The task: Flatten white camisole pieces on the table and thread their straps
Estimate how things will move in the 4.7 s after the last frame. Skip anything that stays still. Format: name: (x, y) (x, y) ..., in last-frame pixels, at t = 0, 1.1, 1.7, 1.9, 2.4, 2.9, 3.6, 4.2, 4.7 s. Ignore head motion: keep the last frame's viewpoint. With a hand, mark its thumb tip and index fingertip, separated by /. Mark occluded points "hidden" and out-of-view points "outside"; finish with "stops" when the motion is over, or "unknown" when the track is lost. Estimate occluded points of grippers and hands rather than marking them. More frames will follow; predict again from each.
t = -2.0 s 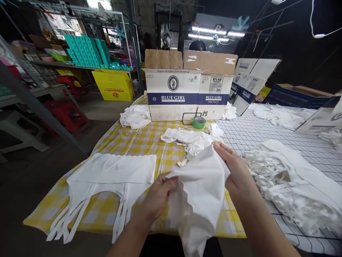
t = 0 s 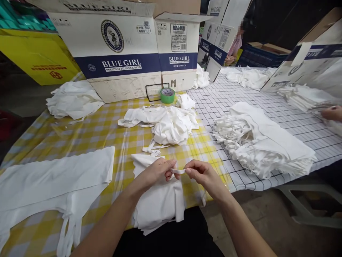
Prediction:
white camisole with thin straps: (159, 196) (162, 195) (163, 194) (163, 195) (166, 199) (167, 193) stops
left hand: (178, 159)/(179, 178) (176, 169)/(174, 175) (175, 170)/(173, 175) (173, 171)/(172, 176) (184, 175)/(184, 181) (169, 181)/(173, 183) (165, 183)/(168, 189) (168, 185)/(170, 190) (170, 186)/(173, 178)
right hand: (188, 169)/(187, 174) (192, 168)/(189, 166) (193, 171)/(190, 167) (191, 173)/(190, 172) (188, 176)/(188, 178) (189, 192)/(183, 190) (188, 197)/(184, 196) (190, 191)/(190, 193) (184, 190)/(181, 189)

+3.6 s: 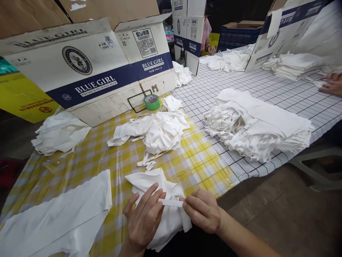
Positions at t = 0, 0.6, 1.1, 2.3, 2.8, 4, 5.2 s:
white camisole with thin straps: (165, 208) (165, 209) (164, 211) (161, 213) (162, 215) (160, 212) (159, 214)
left hand: (162, 198)/(164, 206) (164, 200)/(167, 206) (167, 200)/(168, 191) (156, 192)/(156, 205) (160, 198)/(162, 194) (159, 216)/(162, 222) (153, 221)/(157, 227)
right hand: (187, 208)/(182, 209) (189, 201)/(188, 203) (182, 201)/(179, 201) (186, 195)/(184, 200) (183, 197)/(182, 204) (191, 221)/(186, 223) (188, 221)/(183, 226)

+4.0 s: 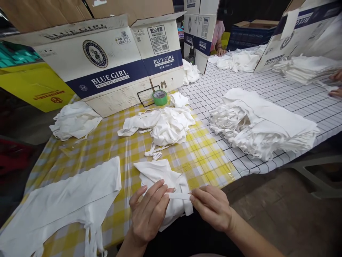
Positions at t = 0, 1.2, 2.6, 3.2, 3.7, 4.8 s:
white camisole with thin straps: (167, 191) (165, 193) (164, 197) (164, 197) (163, 198) (165, 194)
left hand: (165, 195)/(169, 199) (160, 200)/(164, 203) (158, 188)/(160, 201) (152, 188)/(155, 203) (146, 188)/(148, 201) (158, 190)/(159, 178)
right hand: (194, 202)/(189, 202) (191, 201)/(187, 204) (191, 181)/(188, 185) (192, 182)/(189, 182) (193, 181)/(190, 180) (195, 175)/(193, 170)

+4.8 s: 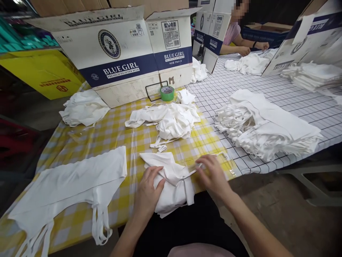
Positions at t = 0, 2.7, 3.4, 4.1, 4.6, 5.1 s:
white camisole with thin straps: (170, 183) (149, 248) (168, 178) (152, 215) outside outside
left hand: (163, 178)/(164, 168) (96, 214)/(111, 192) (152, 168)/(151, 166) (71, 208)/(84, 198) outside (47, 240)/(19, 254)

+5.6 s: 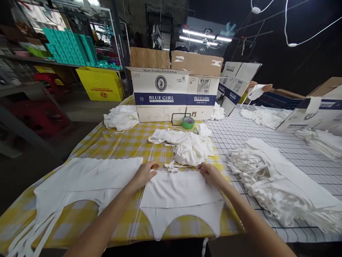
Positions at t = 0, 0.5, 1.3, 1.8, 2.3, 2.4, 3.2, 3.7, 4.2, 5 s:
left hand: (156, 172)/(160, 167) (155, 172)/(158, 165) (151, 176)/(156, 166) (162, 191)/(166, 177) (220, 217)/(227, 202) (222, 218)/(228, 203) (222, 218)/(227, 203) (221, 217)/(227, 202) (242, 232)/(239, 238) (210, 211)/(210, 214)
right hand: (204, 171)/(201, 169) (205, 170)/(202, 165) (212, 171)/(209, 161) (228, 201)/(225, 188) (217, 240)/(212, 240) (223, 247)/outside outside outside (242, 226)/(251, 246) (221, 215)/(217, 217)

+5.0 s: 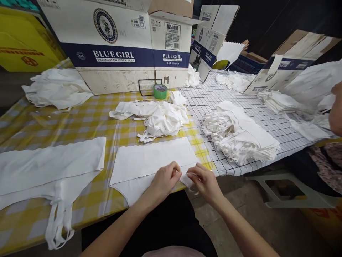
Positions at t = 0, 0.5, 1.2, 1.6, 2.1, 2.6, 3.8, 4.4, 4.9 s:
white camisole with thin straps: (152, 166) (150, 166) (150, 166) (151, 167) (151, 166) (155, 168) (135, 193) (132, 185) (144, 174)
left hand: (180, 174)/(180, 176) (174, 165)/(177, 165) (174, 163)/(176, 166) (174, 165)/(175, 166) (173, 169)/(176, 167) (154, 168)/(164, 161) (137, 191)/(147, 176) (134, 216)/(139, 219) (135, 199)/(133, 209)
right hand: (190, 174)/(187, 177) (182, 161)/(180, 164) (181, 162)/(179, 165) (178, 163)/(177, 167) (186, 173)/(190, 182) (184, 210)/(183, 203) outside (135, 213)/(141, 234) (140, 207)/(135, 202)

